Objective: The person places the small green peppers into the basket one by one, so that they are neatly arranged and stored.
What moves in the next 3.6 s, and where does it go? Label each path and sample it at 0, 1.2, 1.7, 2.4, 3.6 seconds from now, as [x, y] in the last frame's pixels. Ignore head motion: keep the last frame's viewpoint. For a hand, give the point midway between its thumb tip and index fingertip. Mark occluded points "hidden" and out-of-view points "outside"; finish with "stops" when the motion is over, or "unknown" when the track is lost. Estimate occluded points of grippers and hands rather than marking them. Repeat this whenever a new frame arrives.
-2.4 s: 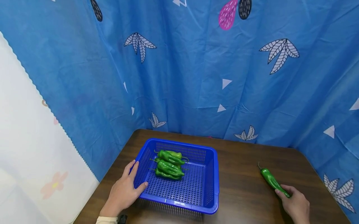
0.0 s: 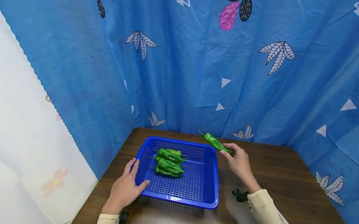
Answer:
small green pepper: [217, 144] [188, 140] [179, 140] [174, 144] hidden
right hand: [223, 149] [192, 145] [184, 146] [179, 147] unknown

